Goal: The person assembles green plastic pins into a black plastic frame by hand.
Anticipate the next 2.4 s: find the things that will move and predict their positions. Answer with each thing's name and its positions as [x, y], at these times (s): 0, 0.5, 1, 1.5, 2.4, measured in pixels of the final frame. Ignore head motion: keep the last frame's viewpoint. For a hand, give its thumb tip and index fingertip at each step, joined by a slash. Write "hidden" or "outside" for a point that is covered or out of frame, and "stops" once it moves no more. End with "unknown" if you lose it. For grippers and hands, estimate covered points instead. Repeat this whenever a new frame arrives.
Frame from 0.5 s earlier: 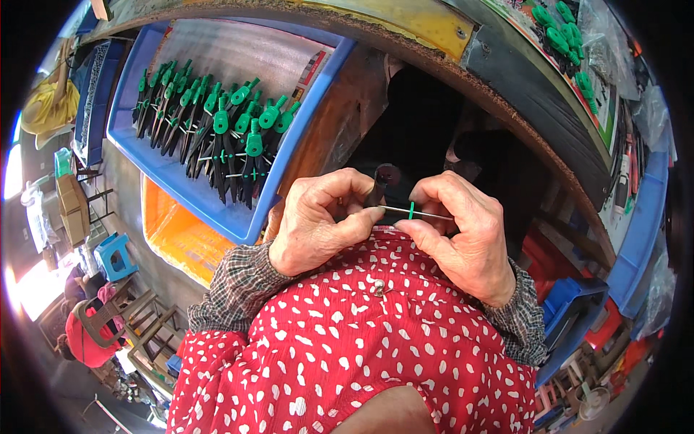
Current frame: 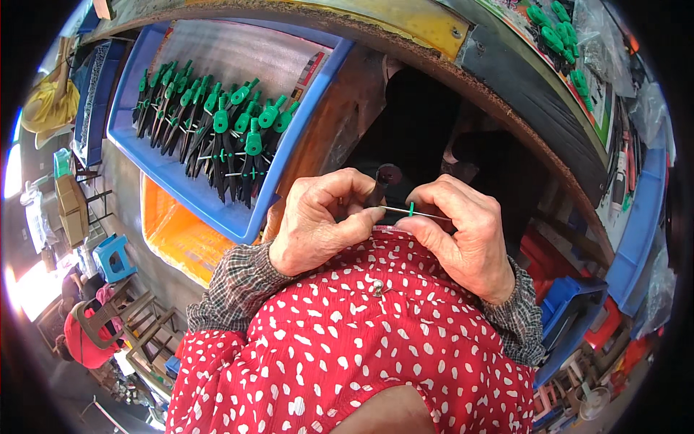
black plastic compass leg: [380, 189] [397, 195] [450, 217] [463, 214] [460, 208]
metal pin with green wheel: [412, 210] [424, 214] [464, 226] [472, 217] [471, 213]
left hand: [376, 213]/[371, 206] [388, 217]/[384, 205] [442, 236]/[439, 213] [458, 229]/[457, 205] [452, 222]/[454, 197]
right hand: [406, 231]/[417, 198] [434, 222]/[437, 213] [468, 228]/[467, 215] [472, 221]/[471, 212] [479, 217]/[467, 209]

